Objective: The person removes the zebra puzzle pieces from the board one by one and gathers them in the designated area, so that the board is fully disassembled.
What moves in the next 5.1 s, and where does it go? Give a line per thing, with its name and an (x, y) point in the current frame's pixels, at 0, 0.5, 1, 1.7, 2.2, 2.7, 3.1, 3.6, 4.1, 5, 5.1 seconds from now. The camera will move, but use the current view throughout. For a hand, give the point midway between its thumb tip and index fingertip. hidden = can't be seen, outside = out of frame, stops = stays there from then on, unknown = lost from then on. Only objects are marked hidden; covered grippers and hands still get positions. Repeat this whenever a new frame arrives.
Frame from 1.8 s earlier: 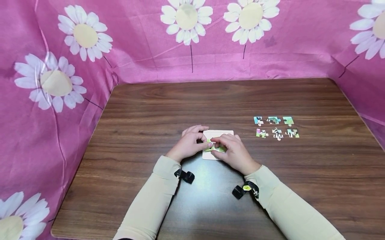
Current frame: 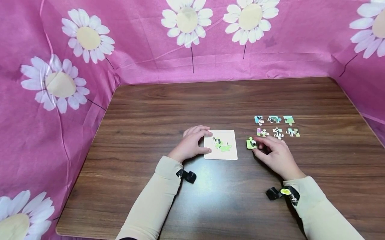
green corner puzzle piece with zebra muzzle: (251, 143) (261, 146) stops
green corner puzzle piece with zebra stripes: (217, 143) (217, 143) (217, 143) (217, 143) (217, 143) (217, 143) (218, 142) (218, 141) (222, 142) (236, 142) (238, 142)
right hand: (260, 146) (270, 150) (271, 149) (265, 147) (237, 154) (223, 144) (222, 145) (224, 144) (227, 145) (244, 144) (246, 145)

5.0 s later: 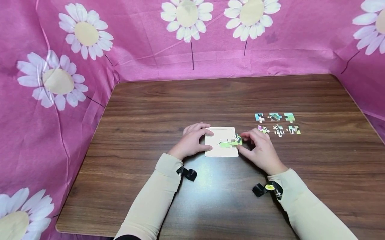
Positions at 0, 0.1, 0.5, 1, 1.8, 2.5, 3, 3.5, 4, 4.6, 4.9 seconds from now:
green corner puzzle piece with zebra stripes: (236, 140) (238, 140) (246, 140) (258, 140) (279, 141) (294, 144) (301, 144) stops
right hand: (244, 142) (246, 143) (254, 142) (267, 143) (289, 144) (304, 146) (311, 147) (312, 147) (301, 144) (259, 149) (244, 145)

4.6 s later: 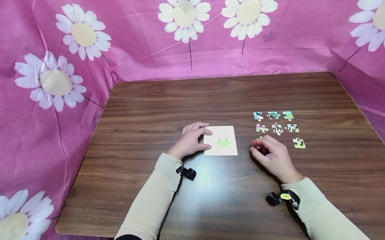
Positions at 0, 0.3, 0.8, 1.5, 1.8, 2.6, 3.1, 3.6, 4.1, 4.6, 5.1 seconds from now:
green edge puzzle piece with zebra hooves: (224, 143) (224, 143) (224, 143) (222, 148) (223, 144) (223, 144) (228, 145) (247, 142) (268, 142) (278, 143) (281, 143)
right hand: (257, 148) (242, 144) (230, 144) (228, 150) (229, 146) (231, 146) (236, 146) (256, 145) (277, 145) (288, 146) (291, 145)

